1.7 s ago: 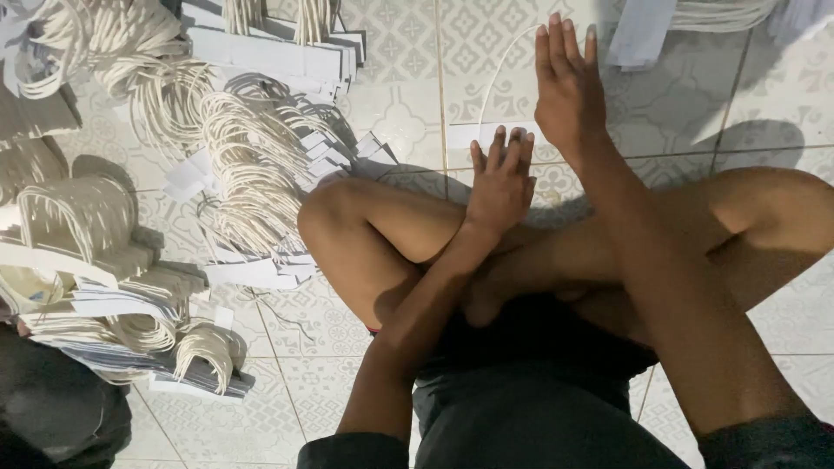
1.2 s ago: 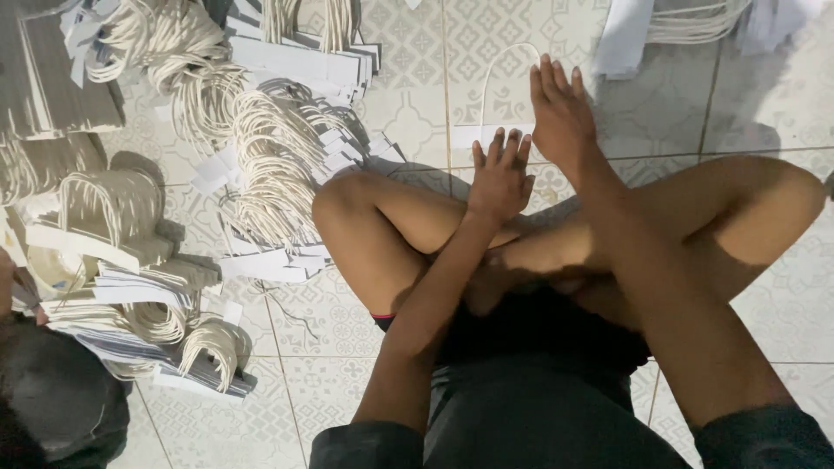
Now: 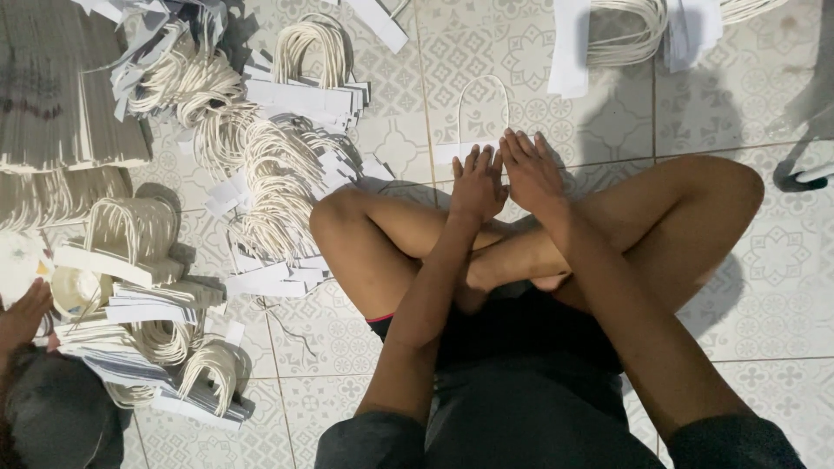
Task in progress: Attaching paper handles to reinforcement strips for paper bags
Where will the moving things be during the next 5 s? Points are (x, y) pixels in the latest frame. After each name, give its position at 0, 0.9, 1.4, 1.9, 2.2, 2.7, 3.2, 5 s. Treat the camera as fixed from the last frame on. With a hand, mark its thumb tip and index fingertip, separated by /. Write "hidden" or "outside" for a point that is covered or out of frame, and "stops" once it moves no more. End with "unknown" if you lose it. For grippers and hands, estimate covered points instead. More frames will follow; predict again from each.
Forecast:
white paper strip with twisted loop handle: (480, 151) (477, 142) (476, 144) (475, 146) (478, 142) (482, 155) (481, 159) outside
left hand: (505, 190)/(500, 153) (509, 185)/(499, 146) (510, 184)/(498, 146) (505, 186)/(497, 149) (505, 177)/(497, 143) (448, 167)/(449, 139) (442, 169)/(443, 152) outside
right hand: (510, 177)/(502, 138) (494, 88)/(499, 65) (492, 93)/(498, 70) (497, 136)/(503, 108) (507, 154)/(510, 125) (511, 166)/(511, 144) (512, 166)/(513, 149) outside

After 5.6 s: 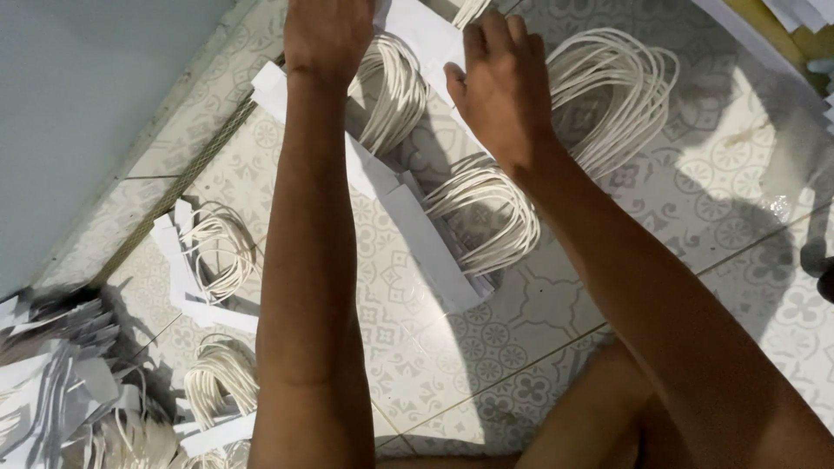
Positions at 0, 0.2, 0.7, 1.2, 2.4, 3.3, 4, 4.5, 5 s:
white paper strip with twisted loop handle: (424, 33) (444, 68) hidden hidden hidden hidden hidden hidden hidden
white paper strip with twisted loop handle: (224, 317) (224, 317) (224, 317) (225, 392) outside outside outside outside (464, 463)
left hand: (355, 46)/(366, 15) (331, 94)/(341, 63) (244, 266)/(238, 240) (273, 294)/(271, 276) (395, 367)/(386, 348) (439, 413)/(440, 397) (445, 415)/(446, 397) (458, 392)/(453, 379) (471, 381)/(455, 366)
right hand: (452, 62)/(472, 29) (441, 73)/(464, 19) (339, 261)/(329, 242) (336, 329)/(323, 304) (467, 385)/(445, 363) (512, 388)/(496, 374) (506, 399)/(490, 370) (469, 428)/(455, 402) (469, 426)/(462, 385)

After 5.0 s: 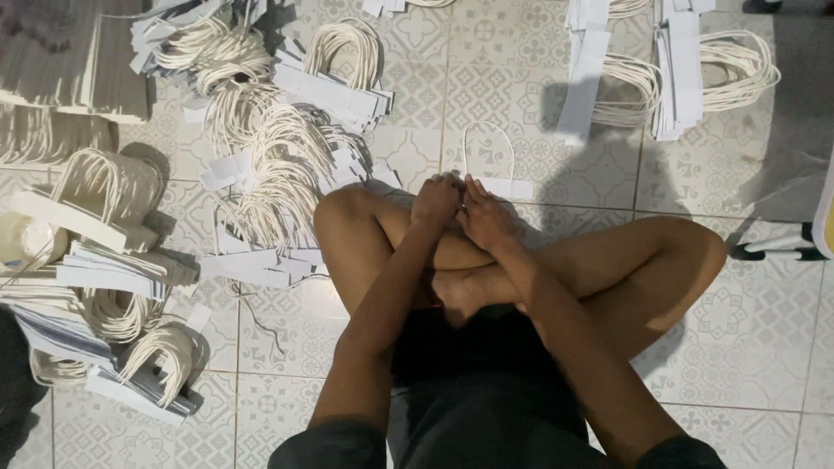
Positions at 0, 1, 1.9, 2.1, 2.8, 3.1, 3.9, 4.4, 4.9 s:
left hand: (454, 208)/(448, 194) (446, 196)/(446, 187) (449, 196)/(448, 185) (449, 195)/(449, 186) (448, 194)/(449, 188) (451, 194)/(450, 185) (437, 193)/(437, 186) stops
right hand: (458, 213)/(466, 190) (505, 196)/(515, 175) (505, 194)/(516, 172) (505, 195)/(516, 172) (459, 202)/(458, 178) (462, 208)/(461, 180) (501, 197)/(502, 176) (506, 196)/(510, 175) (505, 197)/(509, 177)

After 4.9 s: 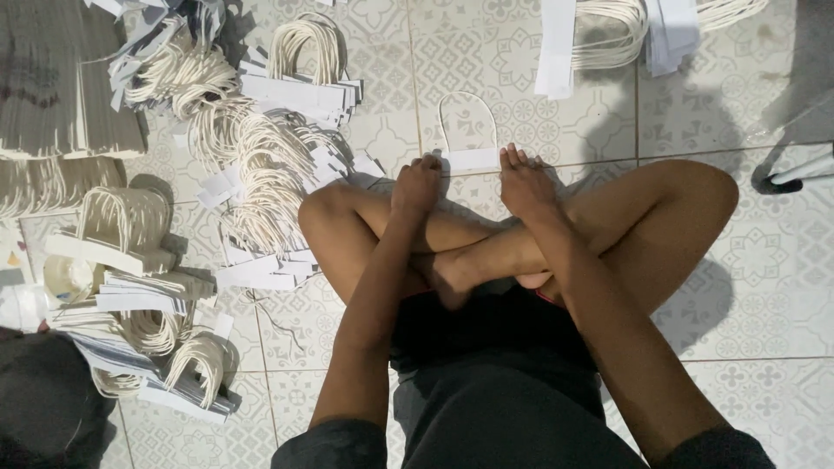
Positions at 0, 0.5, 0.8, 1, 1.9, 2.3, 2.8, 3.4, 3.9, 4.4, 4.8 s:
left hand: (433, 178)/(435, 172) (438, 177)/(442, 172) (446, 173)/(447, 167) (450, 171)/(453, 164) (442, 173)/(441, 166) (424, 178)/(425, 168) (430, 178)/(432, 170) (488, 185)/(487, 158) (492, 191)/(487, 159) stops
right hand: (501, 175)/(505, 152) (491, 168)/(493, 145) (455, 168)/(455, 149) (459, 174)/(458, 151) (474, 173)/(475, 151) (504, 174)/(506, 153) (508, 176)/(510, 154) (509, 175)/(512, 153) (492, 162)/(492, 138) (484, 155)/(485, 133) (487, 129)/(487, 104)

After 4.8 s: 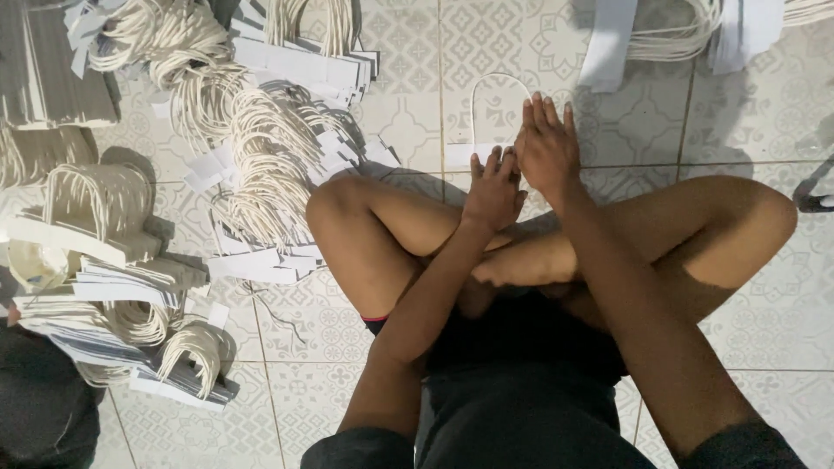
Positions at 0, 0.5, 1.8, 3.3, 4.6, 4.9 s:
right hand: (523, 127)/(526, 99) (524, 102)/(529, 72) (524, 170)/(529, 145) (530, 106)/(539, 79) (523, 146)/(530, 115) (525, 169)/(532, 141)

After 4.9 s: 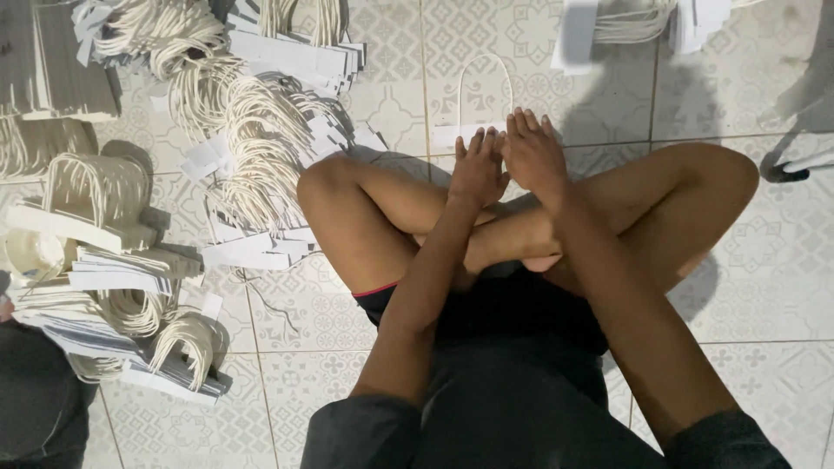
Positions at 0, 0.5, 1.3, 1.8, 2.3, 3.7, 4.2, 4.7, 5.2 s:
white paper strip with twisted loop handle: (481, 133) (479, 133) (477, 131) (478, 127) (476, 128) (477, 142) (486, 149) (481, 150) (483, 156)
left hand: (508, 173)/(501, 133) (503, 175)/(498, 133) (509, 170)/(495, 133) (511, 169)/(503, 128) (509, 169)/(501, 129) (494, 173)/(497, 146) (458, 162)/(458, 136) (445, 163)/(447, 147) (446, 169)/(447, 152)
right hand: (505, 138)/(511, 113) (503, 145)/(509, 119) (501, 113)/(510, 82) (500, 69)/(505, 38) (499, 73)/(505, 44) (501, 147)/(504, 122) (517, 159)/(521, 131) (514, 156)/(518, 142) (516, 160)/(518, 146)

